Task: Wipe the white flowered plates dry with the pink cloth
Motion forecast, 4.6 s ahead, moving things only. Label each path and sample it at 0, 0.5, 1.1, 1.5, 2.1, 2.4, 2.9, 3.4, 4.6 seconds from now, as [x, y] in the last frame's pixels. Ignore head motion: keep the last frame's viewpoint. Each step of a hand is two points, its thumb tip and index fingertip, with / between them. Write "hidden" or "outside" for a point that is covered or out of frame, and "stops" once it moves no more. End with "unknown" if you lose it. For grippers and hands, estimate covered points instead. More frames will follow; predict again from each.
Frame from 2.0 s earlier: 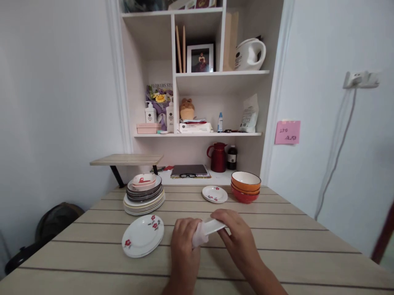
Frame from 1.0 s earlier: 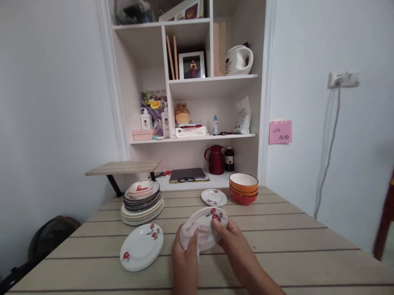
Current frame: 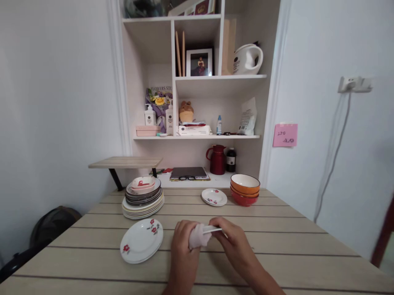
pink cloth: [198, 236] [192, 230] [200, 240] [193, 229] [197, 236] [198, 238] [191, 228] stops
left hand: [195, 238]/[201, 231] [195, 225]/[192, 220] [195, 239]/[204, 230] [198, 226]/[195, 221] [195, 235]/[201, 229] [195, 237]/[202, 230] [195, 224]/[192, 220] [195, 232]/[195, 223] [195, 225]/[193, 221]
right hand: [212, 230]/[210, 236] [212, 224]/[207, 220] [217, 229]/[207, 229] [215, 222]/[211, 220] [217, 226]/[213, 211] [216, 227]/[208, 226] [215, 220]/[213, 226] [217, 224]/[212, 211] [213, 222]/[212, 214]

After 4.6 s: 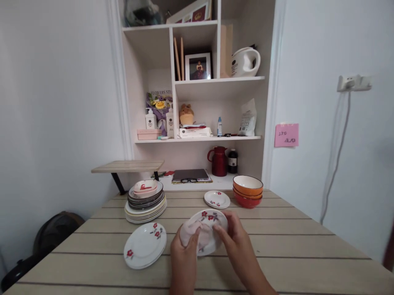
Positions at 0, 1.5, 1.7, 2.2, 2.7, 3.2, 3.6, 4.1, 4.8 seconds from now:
pink cloth: [193, 234] [197, 234] [204, 245] [196, 235] [197, 234] [201, 241] [194, 233] [196, 236] [197, 233]
left hand: [198, 229]/[196, 225] [198, 234]/[199, 228] [200, 244]/[207, 235] [200, 235]/[200, 228] [199, 234]/[200, 227] [198, 241]/[203, 233] [200, 229]/[197, 224] [198, 237]/[201, 230] [202, 231]/[199, 225]
right hand: [217, 225]/[216, 217] [219, 227]/[217, 212] [222, 231]/[212, 226] [219, 226]/[217, 228] [219, 226]/[217, 212] [221, 231]/[212, 231] [218, 226]/[217, 228] [224, 227]/[220, 211] [220, 225]/[215, 226]

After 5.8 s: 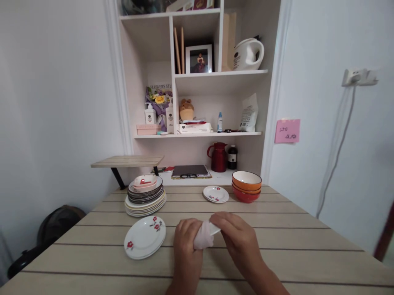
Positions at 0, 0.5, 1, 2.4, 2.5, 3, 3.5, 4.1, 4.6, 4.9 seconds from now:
white plate with red flowers: [211, 229] [207, 222] [205, 224] [209, 221] [210, 220] [211, 228] [208, 221] [208, 222] [210, 227] [209, 223]
pink cloth: [203, 236] [197, 228] [194, 226] [197, 226] [198, 225] [202, 234] [196, 225] [193, 227] [203, 233] [199, 230]
left hand: [195, 236]/[204, 227] [203, 230]/[202, 222] [200, 221]/[196, 214] [203, 223]/[200, 217] [203, 224]/[200, 218] [196, 236]/[205, 225] [201, 222]/[199, 214] [200, 221]/[198, 217] [196, 236]/[205, 228] [200, 232]/[203, 221]
right hand: [220, 224]/[209, 222] [218, 221]/[214, 220] [215, 218]/[211, 213] [220, 216]/[216, 214] [220, 215]/[215, 211] [223, 223]/[212, 217] [220, 216]/[215, 212] [217, 217]/[212, 207] [221, 225]/[211, 220] [218, 221]/[214, 222]

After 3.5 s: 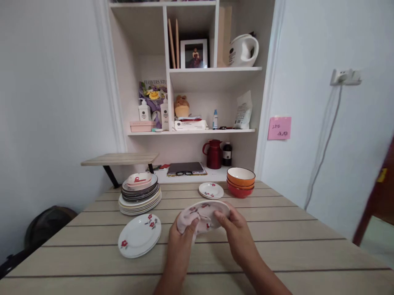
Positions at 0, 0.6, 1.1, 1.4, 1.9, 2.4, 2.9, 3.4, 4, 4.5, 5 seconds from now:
white plate with red flowers: [204, 217] [204, 218] [206, 223] [205, 219] [204, 222] [209, 224] [204, 215] [203, 217] [203, 218] [201, 217] [206, 222]
pink cloth: [192, 221] [189, 223] [199, 230] [195, 226] [191, 222] [202, 232] [187, 222] [190, 222] [188, 219] [188, 222] [197, 229]
left hand: [197, 218]/[195, 211] [196, 217]/[194, 213] [192, 232]/[201, 224] [196, 228]/[198, 217] [196, 219]/[191, 209] [193, 237]/[203, 222] [195, 222]/[190, 209] [194, 222]/[192, 211] [196, 219]/[192, 212] [191, 216]/[188, 212] [191, 232]/[198, 222]
right hand: [215, 212]/[211, 208] [213, 213]/[207, 204] [217, 220]/[207, 216] [214, 217]/[210, 218] [214, 212]/[210, 209] [220, 221]/[207, 215] [212, 216]/[209, 215] [207, 217]/[208, 205] [214, 213]/[212, 215] [210, 215]/[207, 206] [214, 218]/[210, 215]

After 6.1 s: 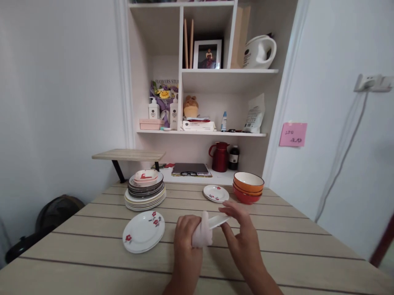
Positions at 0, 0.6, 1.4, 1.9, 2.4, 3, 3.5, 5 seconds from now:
pink cloth: [203, 232] [199, 225] [200, 231] [195, 223] [201, 232] [195, 226] [194, 226] [199, 229]
left hand: [198, 233]/[203, 223] [208, 222]/[202, 213] [200, 230]/[201, 219] [201, 222]/[199, 217] [198, 232]/[201, 222] [200, 224]/[200, 216] [201, 226]/[197, 215] [202, 231]/[202, 222]
right hand: [224, 221]/[223, 208] [225, 213]/[223, 218] [218, 223]/[213, 224] [220, 215]/[215, 209] [219, 225]/[212, 227] [219, 219]/[218, 208] [220, 222]/[216, 221] [221, 220]/[216, 217]

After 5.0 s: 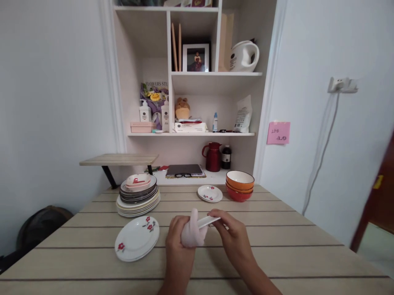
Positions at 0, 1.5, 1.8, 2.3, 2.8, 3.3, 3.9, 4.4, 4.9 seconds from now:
white plate with red flowers: [204, 223] [201, 221] [202, 221] [198, 225] [199, 226] [197, 224] [199, 227] [201, 233] [201, 227]
pink cloth: [193, 231] [185, 224] [186, 222] [185, 222] [187, 226] [185, 227] [195, 232] [191, 227] [189, 226]
left hand: [196, 232]/[195, 224] [197, 224]/[190, 214] [195, 222]/[189, 210] [183, 216]/[169, 204] [188, 217]/[185, 213] [188, 219]/[184, 214] [188, 238]/[198, 226] [195, 224]/[191, 218] [195, 221]/[190, 216]
right hand: [214, 220]/[209, 217] [211, 221]/[208, 222] [210, 219]/[204, 214] [205, 221]/[200, 219] [207, 222]/[203, 217] [208, 221]/[204, 213] [212, 227]/[201, 225] [210, 220]/[207, 224] [213, 215]/[210, 213]

